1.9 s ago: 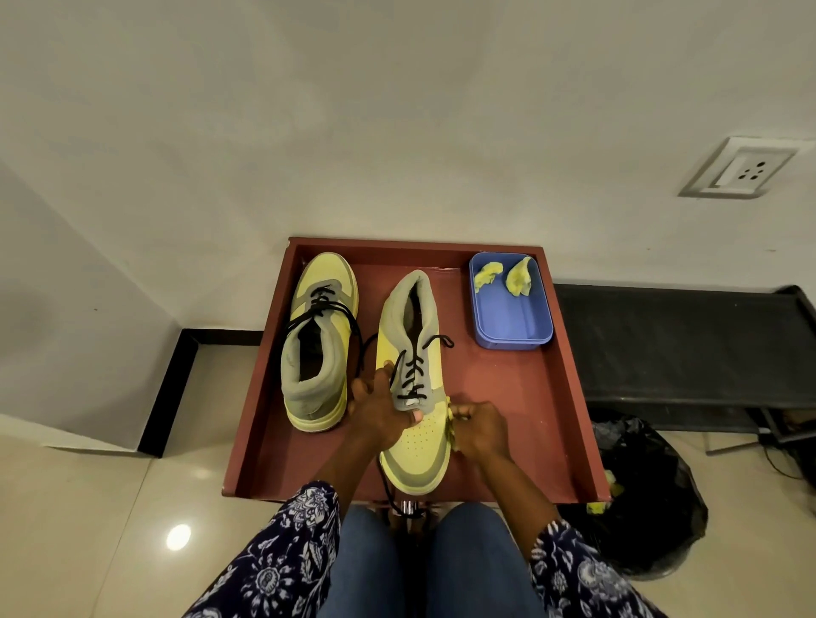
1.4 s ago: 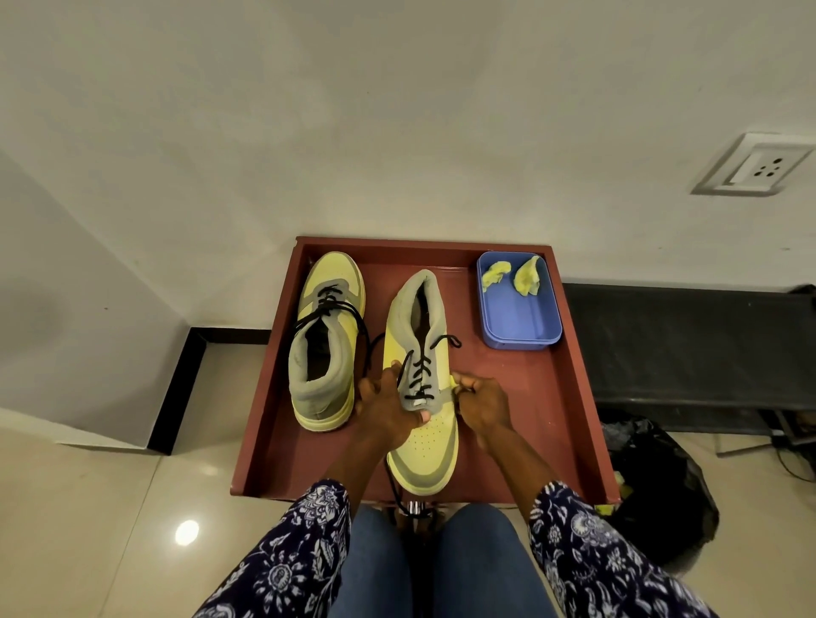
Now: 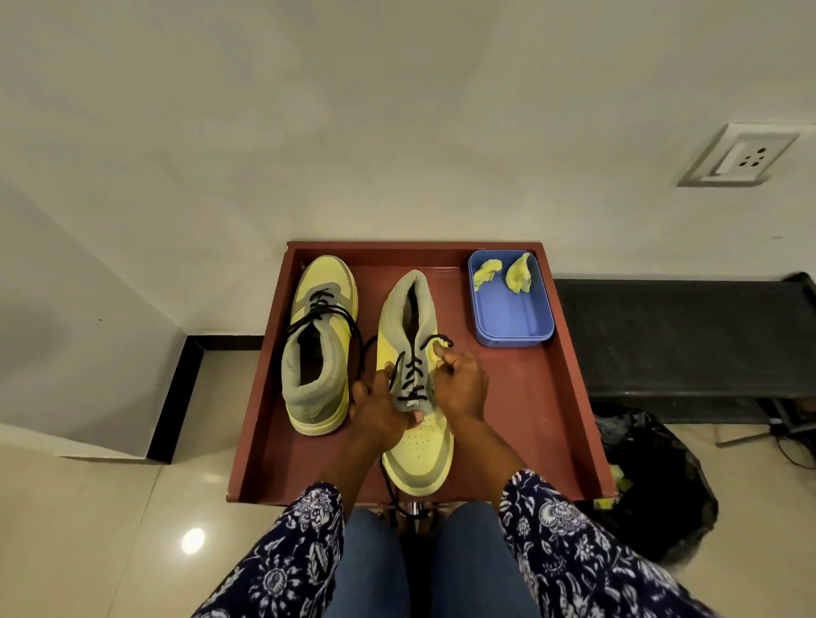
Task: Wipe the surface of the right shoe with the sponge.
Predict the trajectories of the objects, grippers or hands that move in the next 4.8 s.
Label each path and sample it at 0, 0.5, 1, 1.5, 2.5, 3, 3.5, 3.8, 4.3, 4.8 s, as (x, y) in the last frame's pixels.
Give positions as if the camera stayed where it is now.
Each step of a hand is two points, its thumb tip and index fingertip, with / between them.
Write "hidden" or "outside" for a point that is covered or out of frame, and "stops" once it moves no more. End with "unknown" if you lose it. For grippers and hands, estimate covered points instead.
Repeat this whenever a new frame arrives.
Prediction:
yellow and grey sneaker: (413, 380) (412, 380) (412, 380) (413, 380) (413, 380) (412, 380) (415, 380) (410, 384) (400, 394) (407, 399)
yellow sponge piece: (439, 353) (446, 388) (444, 374) (452, 410) (451, 398) (453, 428) (447, 452) (437, 468) (453, 448) (472, 433)
left hand: (421, 414)/(387, 365) (422, 414)/(388, 364) (422, 413)/(387, 364) (421, 413)/(386, 364) (422, 414)/(387, 364) (421, 414)/(386, 365) (420, 411)/(385, 363) (411, 415)/(385, 365) (384, 422)/(378, 369) (435, 359)/(407, 346)
right hand: (443, 371)/(437, 346) (458, 409)/(448, 387) (451, 388)/(436, 370) (458, 429)/(446, 426) (458, 407)/(443, 393) (461, 440)/(445, 426) (454, 453)/(451, 461) (440, 470)/(432, 463) (458, 454)/(455, 438) (481, 444)/(480, 429)

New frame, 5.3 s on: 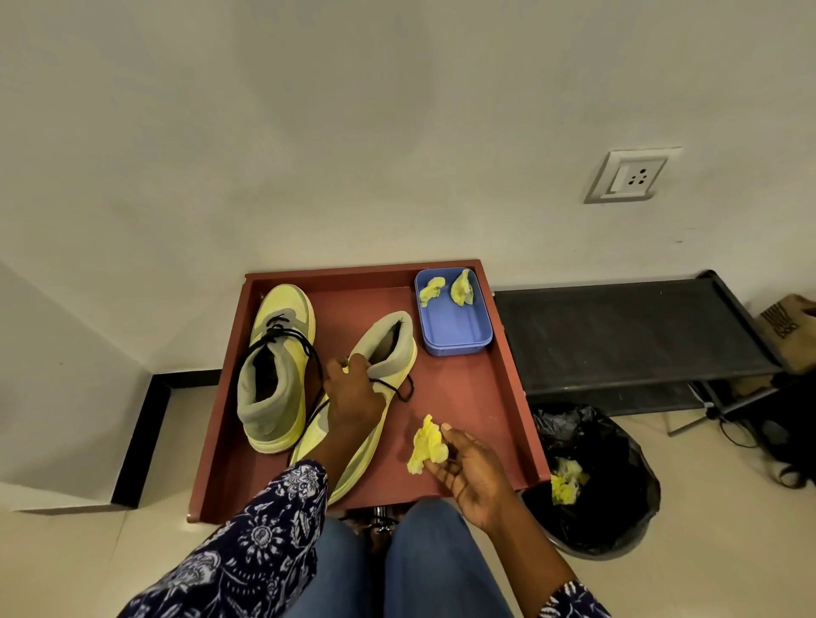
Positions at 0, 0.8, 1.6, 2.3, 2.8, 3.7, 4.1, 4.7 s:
yellow and grey sneaker: (361, 403) (366, 410) (387, 418) (384, 412) stops
yellow sponge piece: (427, 445) (434, 448) (466, 383) (404, 410) (406, 403) (389, 412) (433, 367) (426, 366)
left hand: (376, 392)/(363, 369) (370, 388)/(366, 379) (389, 387)/(389, 377) (384, 377)/(388, 368) (380, 374)/(384, 364) stops
right hand: (440, 428)/(431, 427) (442, 440)/(440, 437) (470, 391)/(467, 376) (406, 424)/(403, 405) (414, 412)/(404, 399) (387, 436)/(382, 410) (441, 384)/(434, 368) (431, 394)/(421, 373)

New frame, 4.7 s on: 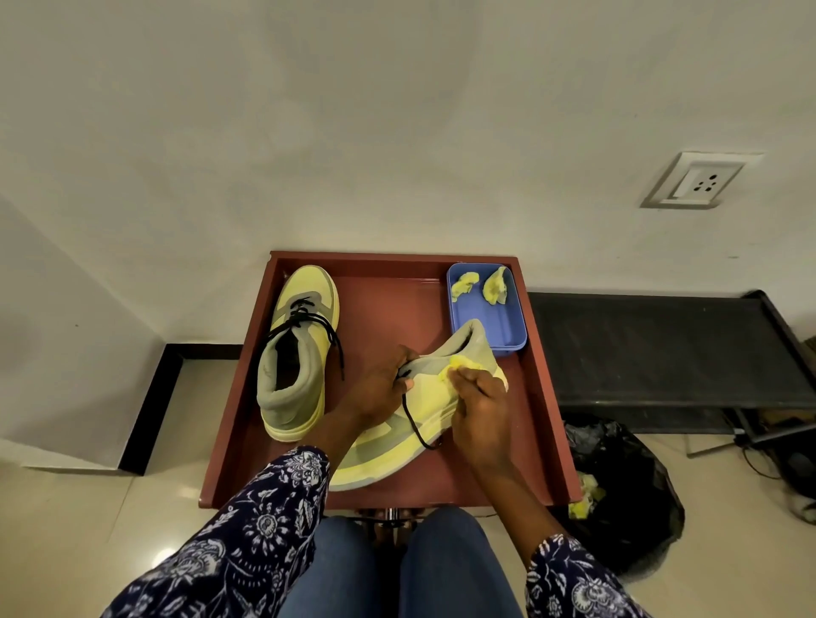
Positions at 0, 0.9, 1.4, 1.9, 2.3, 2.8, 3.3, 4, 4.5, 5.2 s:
yellow and grey sneaker: (413, 408) (416, 408) (414, 407) (414, 406) (414, 404) (412, 404) (411, 403) (414, 406) (416, 407) (397, 417)
yellow sponge piece: (458, 367) (466, 374) (490, 359) (493, 359) (484, 374) (494, 360) (485, 371) (490, 351) (474, 362) (465, 424)
left hand: (410, 375)/(417, 358) (410, 378)/(416, 360) (410, 377)/(417, 359) (409, 375)/(416, 358) (409, 374)/(416, 357) (408, 373)/(416, 355) (408, 371)/(417, 353) (407, 375)/(416, 356) (417, 369)/(410, 369) (409, 390)/(413, 391)
right hand: (461, 398)/(452, 375) (466, 399)/(461, 375) (498, 372)/(495, 359) (494, 366)/(495, 362) (478, 404)/(482, 372) (493, 363)/(495, 365) (481, 368)/(480, 380) (496, 351)/(492, 360) (478, 362)/(477, 374) (475, 443)/(470, 417)

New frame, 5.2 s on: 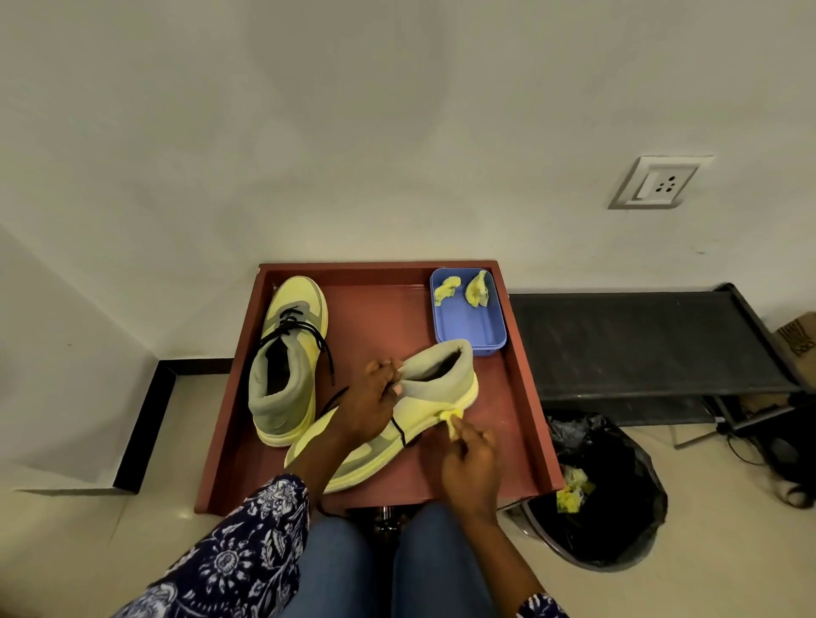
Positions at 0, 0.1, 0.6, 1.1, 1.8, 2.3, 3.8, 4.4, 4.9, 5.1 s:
yellow and grey sneaker: (385, 417) (385, 422) (372, 443) (369, 449) (367, 449) (361, 451) (359, 450) (374, 447) (426, 413) (415, 386)
yellow sponge piece: (450, 420) (477, 422) (494, 430) (491, 441) (481, 429) (463, 426) (464, 432) (497, 450) (513, 460) (482, 457)
left hand: (395, 390)/(399, 391) (400, 401)/(403, 405) (395, 429)/(390, 432) (470, 417)/(451, 423) (473, 401)/(451, 409) (466, 400)/(445, 392) (465, 401)/(448, 393) (472, 405)/(469, 395) (488, 452)/(502, 441) (444, 431)/(466, 427)
right hand: (460, 438)/(455, 414) (481, 440)/(480, 415) (498, 439)/(500, 412) (497, 446)/(490, 439) (480, 431)/(479, 417) (466, 432)/(457, 427) (469, 435)/(460, 420) (499, 454)/(493, 439) (514, 463)/(512, 455) (488, 461)/(480, 452)

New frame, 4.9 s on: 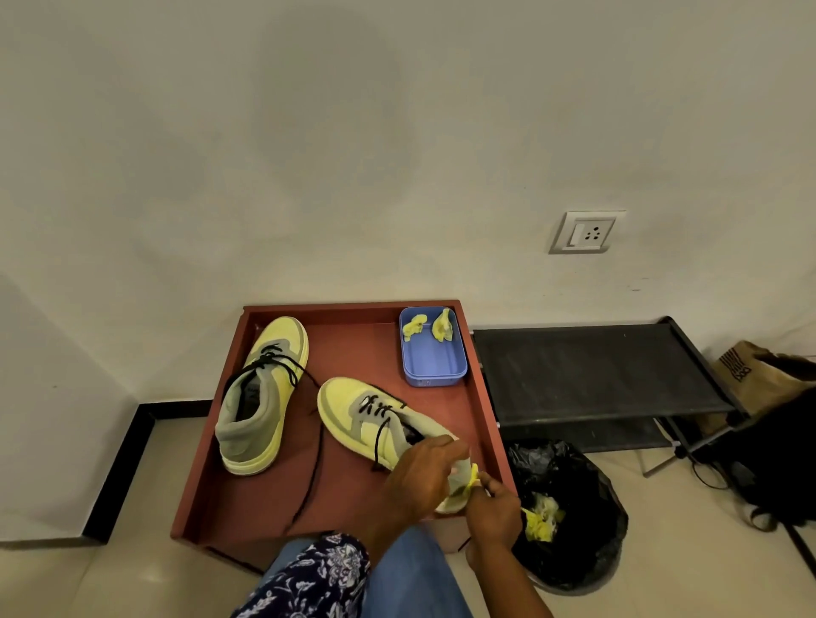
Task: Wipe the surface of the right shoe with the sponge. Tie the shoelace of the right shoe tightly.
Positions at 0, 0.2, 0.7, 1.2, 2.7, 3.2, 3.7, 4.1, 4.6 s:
yellow and grey sneaker: (393, 436) (382, 411) (362, 398) (359, 396) (358, 404) stops
yellow sponge piece: (473, 478) (444, 475) (396, 470) (401, 443) (405, 433) (496, 460) (589, 477) (549, 523) hidden
left hand: (444, 466)/(457, 456) (405, 447)/(425, 444) (371, 448)/(377, 432) (368, 445)/(379, 433) (392, 436)/(400, 420) (487, 468)/(498, 462) (570, 486)/(582, 463) (495, 465)/(503, 452) (360, 409)/(362, 406)
right hand: (472, 479)/(472, 473) (448, 477)/(441, 470) (387, 476)/(385, 472) (404, 451)/(397, 438) (410, 432)/(409, 432) (500, 468)/(490, 463) (609, 492)/(607, 475) (565, 482)/(558, 475) (422, 441)/(413, 439)

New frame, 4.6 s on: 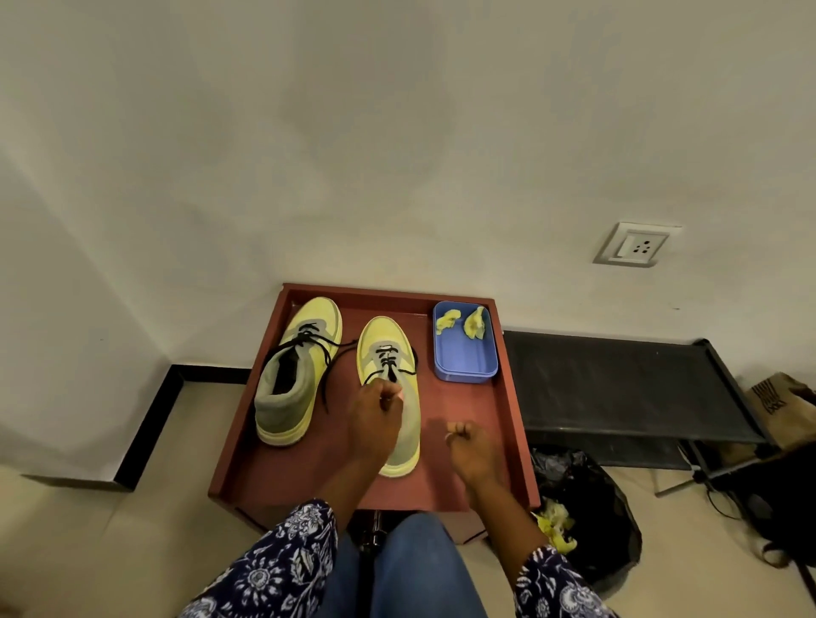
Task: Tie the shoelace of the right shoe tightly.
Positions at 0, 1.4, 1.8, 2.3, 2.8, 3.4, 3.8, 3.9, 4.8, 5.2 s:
yellow and grey sneaker: (388, 392) (383, 406) (386, 412) (387, 413) (383, 420) (387, 422) (381, 425) (382, 423) (393, 428) (389, 426)
left hand: (395, 397)/(397, 394) (377, 407)/(373, 402) (377, 402)/(375, 403) (377, 375)/(365, 386) (376, 373)/(356, 385) (373, 340)/(366, 356) (374, 345)/(374, 357) (375, 347)/(374, 356) (383, 358)/(386, 363) (375, 358)/(375, 365)
right hand: (450, 435)/(442, 432) (400, 393)/(403, 394) (389, 404)/(404, 390) (394, 396)/(410, 402) (392, 397)/(403, 402) (400, 396)/(411, 405) (406, 369)/(419, 388) (410, 367)/(411, 377) (430, 346)/(420, 345) (417, 343)/(415, 350)

